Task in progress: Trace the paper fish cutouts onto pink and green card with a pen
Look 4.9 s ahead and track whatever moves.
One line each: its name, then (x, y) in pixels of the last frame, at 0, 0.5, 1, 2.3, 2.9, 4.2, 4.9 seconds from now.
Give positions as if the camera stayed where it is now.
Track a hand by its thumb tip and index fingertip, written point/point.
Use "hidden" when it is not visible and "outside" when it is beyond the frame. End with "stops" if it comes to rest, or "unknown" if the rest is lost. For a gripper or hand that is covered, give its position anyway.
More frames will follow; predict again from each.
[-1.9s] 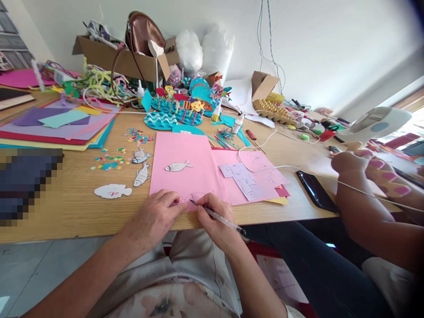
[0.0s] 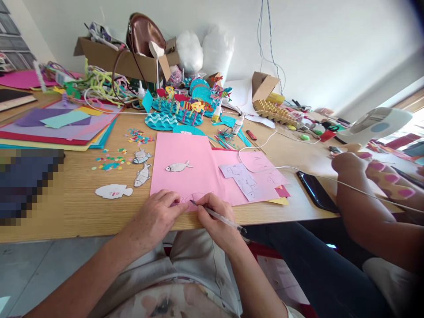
clear ballpoint pen: (218, 216) (218, 216) (218, 216) (219, 216) (218, 216) (250, 226) (257, 224)
left hand: (177, 208)/(188, 207) (177, 208)/(187, 208) (176, 209)/(187, 208) (177, 209)/(188, 208) (177, 209)/(187, 209) (148, 192)/(161, 187) (159, 187)/(169, 183)
right hand: (201, 207)/(197, 208) (201, 207)/(197, 208) (201, 207)/(197, 208) (201, 207)/(197, 208) (201, 207)/(197, 208) (229, 206)/(225, 202) (244, 207)/(243, 201)

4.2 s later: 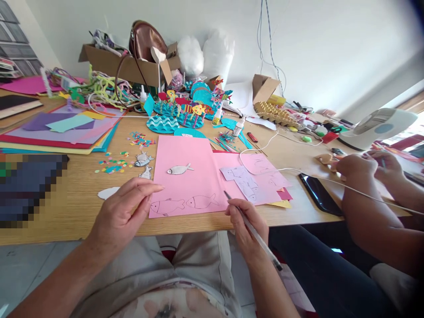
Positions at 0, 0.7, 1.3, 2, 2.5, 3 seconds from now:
clear ballpoint pen: (252, 230) (260, 227) (246, 215) (242, 211) stops
white paper fish cutout: (179, 170) (179, 170) (179, 170) (183, 168) (146, 161) (143, 173)
left hand: (150, 195)/(163, 190) (161, 190)/(170, 186) (169, 176)/(178, 166) (177, 171)/(183, 168) (142, 164)/(150, 161) (154, 174)/(158, 165)
right hand: (231, 209)/(227, 204) (246, 210)/(244, 203) (235, 200)/(231, 195) (234, 199)/(230, 193) (233, 199)/(229, 193) (236, 200)/(231, 192)

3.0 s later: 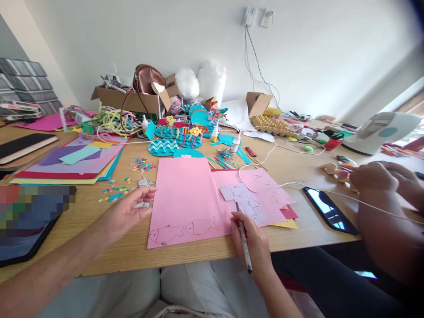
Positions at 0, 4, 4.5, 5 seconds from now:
clear ballpoint pen: (244, 237) (187, 237) (202, 241) (231, 228)
pink card with fish outlines: (185, 198) (149, 203) (165, 202) (202, 191)
right hand: (236, 223)/(231, 215) (177, 231)/(171, 211) (191, 229)/(187, 210) (222, 216)/(219, 200)

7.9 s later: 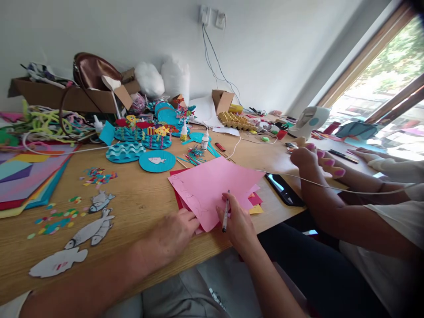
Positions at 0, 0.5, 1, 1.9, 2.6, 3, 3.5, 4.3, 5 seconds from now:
clear ballpoint pen: (226, 212) (228, 218) (190, 232) (133, 243) (130, 242) (129, 247) (139, 239) (150, 224) (147, 226)
stack of coloured card sheets: (26, 177) (26, 177) (26, 177) (26, 177) (26, 177) (26, 177) (26, 177) (26, 177) outside
left hand: (192, 228)/(199, 232) (144, 253)/(162, 245) (55, 270)/(77, 239) (62, 283)/(95, 251) outside/(12, 202) (19, 207)/(37, 193) unknown
right hand: (219, 206)/(219, 194) (220, 211)/(221, 202) (175, 224)/(168, 223) (124, 241)/(106, 236) (124, 238)/(105, 240) (125, 241)/(104, 242) (140, 230)/(120, 228) (149, 219)/(141, 209) (146, 222)/(139, 210)

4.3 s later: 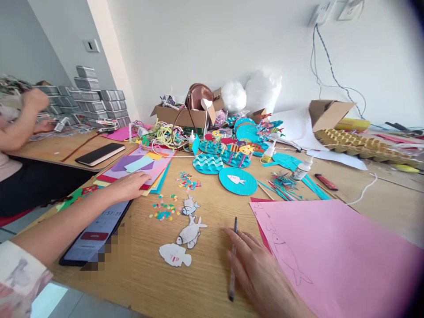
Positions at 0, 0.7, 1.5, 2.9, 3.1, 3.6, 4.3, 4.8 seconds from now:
left hand: (142, 190)/(150, 181) (144, 182)/(149, 184) (142, 179)/(150, 177) (147, 187)/(153, 185) (147, 186)/(153, 185) (143, 177)/(145, 180) (140, 180)/(150, 182) (145, 192)/(147, 189)
right hand: (234, 251)/(222, 231) (229, 251)/(220, 232) (232, 261)/(218, 245) (236, 266)/(223, 251) (237, 269)/(222, 253) (237, 269)/(223, 251) stops

